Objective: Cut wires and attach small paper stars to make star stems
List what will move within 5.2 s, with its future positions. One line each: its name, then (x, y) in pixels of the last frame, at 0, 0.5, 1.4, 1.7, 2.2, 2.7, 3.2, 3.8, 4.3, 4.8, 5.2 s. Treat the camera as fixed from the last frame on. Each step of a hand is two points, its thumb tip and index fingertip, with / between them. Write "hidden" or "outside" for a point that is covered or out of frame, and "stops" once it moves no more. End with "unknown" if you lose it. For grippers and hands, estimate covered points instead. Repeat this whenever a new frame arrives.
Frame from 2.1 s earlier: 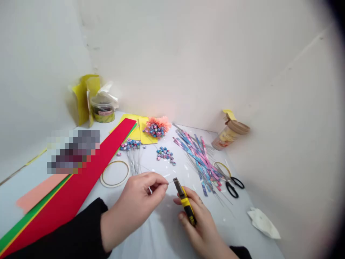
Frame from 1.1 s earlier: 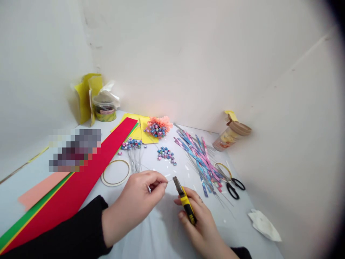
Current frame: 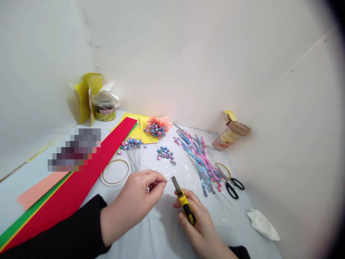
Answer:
yellow and black pliers: (182, 199) (183, 203) (185, 205) (182, 202) (187, 212) (190, 205) (191, 203) (190, 204) (188, 206) (189, 203) (188, 203)
thin silver wire: (162, 183) (161, 178) (158, 175) (155, 173) (160, 188) (165, 190) (166, 193) stops
left hand: (163, 182)/(168, 186) (159, 177)/(164, 174) unknown
right hand: (181, 211)/(175, 209) (185, 222)/(177, 226) (187, 224)/(178, 225) (181, 218)/(176, 220) (191, 238)/(182, 243) (185, 215)/(179, 198) (189, 208)/(185, 200) (188, 208)/(182, 199) (186, 211)/(180, 201) (186, 209)/(181, 197) (186, 207)/(181, 199)

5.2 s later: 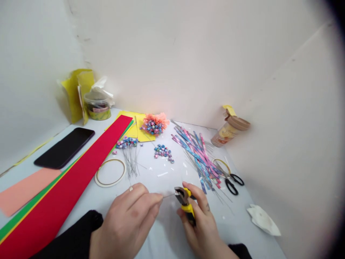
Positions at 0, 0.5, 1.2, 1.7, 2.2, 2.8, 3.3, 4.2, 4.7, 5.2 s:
yellow and black pliers: (187, 203) (186, 207) (186, 205) (187, 206) (187, 209) (176, 195) (172, 200) stops
thin silver wire: (163, 196) (162, 196) (162, 195) (163, 196) (164, 199) (162, 191) hidden hidden hidden (187, 183)
small pink and blue paper star: hidden hidden hidden hidden hidden hidden hidden hidden (163, 152) (170, 181)
left hand: (156, 203)/(163, 200) (155, 201)/(162, 197) (153, 202)/(161, 196) (155, 202)/(163, 198) (154, 200)/(163, 204) (151, 200)/(162, 192) (164, 204)/(167, 204) (166, 172)/(168, 171) (165, 154)/(165, 154) (170, 180)/(169, 173)
right hand: (184, 207)/(179, 199) (183, 216)/(175, 203) (183, 214)/(175, 202) (183, 214)/(175, 201) (183, 215)/(175, 207) (173, 209)/(174, 200) (177, 207)/(174, 198) (191, 192)/(183, 193) (188, 193)/(181, 194) (190, 188)/(183, 185)

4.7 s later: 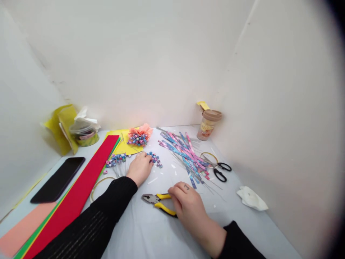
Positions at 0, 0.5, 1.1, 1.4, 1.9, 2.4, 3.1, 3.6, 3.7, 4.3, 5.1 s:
thin silver wire: hidden (170, 184) (161, 189) (160, 189) (160, 189) (160, 189) (159, 189) (160, 189) (160, 189) (159, 190) (161, 193)
small pink and blue paper star: (150, 161) (154, 186) (151, 187) (150, 185) (152, 187) (151, 187) (152, 188) (152, 188) (153, 188) (152, 189) (153, 191)
left hand: (152, 162)/(153, 162) (153, 185)/(154, 179) (151, 186)/(152, 182) (150, 186)/(152, 182) (153, 188)/(153, 184) (153, 188)/(154, 184) (154, 189)/(153, 185) (154, 188)/(152, 186) (153, 188)/(152, 186) (153, 189)/(152, 186) (155, 193)/(154, 190)
right hand: (174, 193)/(169, 196) (173, 188)/(166, 187) (163, 189)/(158, 190) (162, 191)/(158, 192) (162, 190)/(157, 192) (162, 190)/(157, 192) (162, 191)/(157, 193) (162, 191)/(158, 193) (162, 191)/(158, 193) (162, 191)/(158, 194) (163, 194)/(161, 200)

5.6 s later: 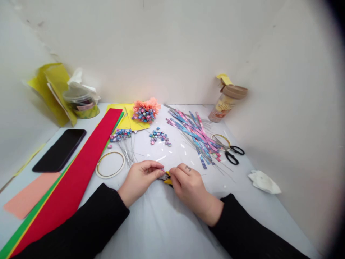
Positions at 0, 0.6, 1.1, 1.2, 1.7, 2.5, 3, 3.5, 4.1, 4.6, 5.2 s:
right hand: (174, 173)/(170, 179) (175, 174)/(170, 180) (174, 173)/(168, 178) (174, 173)/(168, 177) (173, 173)/(167, 175) (173, 171)/(171, 175) (174, 172)/(171, 177) (174, 172)/(171, 178) (174, 173)/(172, 179) (171, 172)/(168, 172) (173, 169)/(169, 172)

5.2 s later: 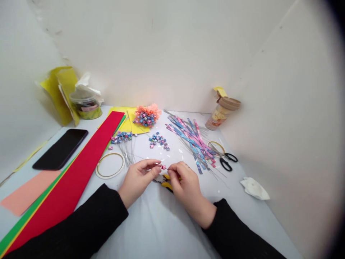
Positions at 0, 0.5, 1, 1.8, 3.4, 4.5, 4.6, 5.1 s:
thin silver wire: (167, 169) (165, 169) (164, 169) (165, 171) (164, 169) (169, 186) (168, 189) (165, 184)
small pink and blue paper star: (163, 167) (163, 168) (162, 168) (163, 171) (157, 166) (184, 162) (180, 169) (169, 176)
left hand: (162, 168)/(162, 165) (159, 166)/(159, 171) (158, 166)/(158, 170) (158, 170)/(162, 169) (153, 164)/(153, 170) (142, 153)/(150, 157) (154, 159)/(159, 166) (172, 181)/(169, 189)
right hand: (172, 172)/(168, 175) (172, 171)/(167, 173) (171, 173)/(165, 174) (172, 172)/(167, 174) (176, 170)/(168, 171) (184, 160)/(180, 159) (178, 167)/(176, 168) (172, 175)/(172, 175)

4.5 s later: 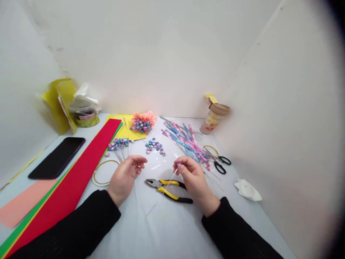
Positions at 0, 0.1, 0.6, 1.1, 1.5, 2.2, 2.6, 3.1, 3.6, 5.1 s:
thin silver wire: (164, 191) (163, 193) (160, 188) (162, 189) (160, 188) (162, 188) (162, 188) (158, 184) (159, 182) hidden
small pink and blue paper star: (178, 166) (174, 173) (164, 181) (167, 185) (165, 186) (166, 188) (166, 188) (162, 183) (165, 179) hidden
left hand: (137, 159)/(146, 163) (149, 165)/(155, 171) (166, 186)/(164, 194) (167, 184)/(166, 195) (162, 189)/(162, 200) (161, 194)/(164, 197) (161, 193)/(165, 194) (158, 188)/(161, 195) (159, 185)/(162, 189) (152, 191)/(151, 176)
right hand: (178, 165)/(175, 164) (172, 171)/(171, 173) (167, 180)/(166, 179) (169, 180)/(167, 181) (173, 179)/(172, 181) (174, 183)/(172, 191) (173, 186)/(168, 190) (170, 185)/(164, 186) (172, 181)/(167, 182) unknown

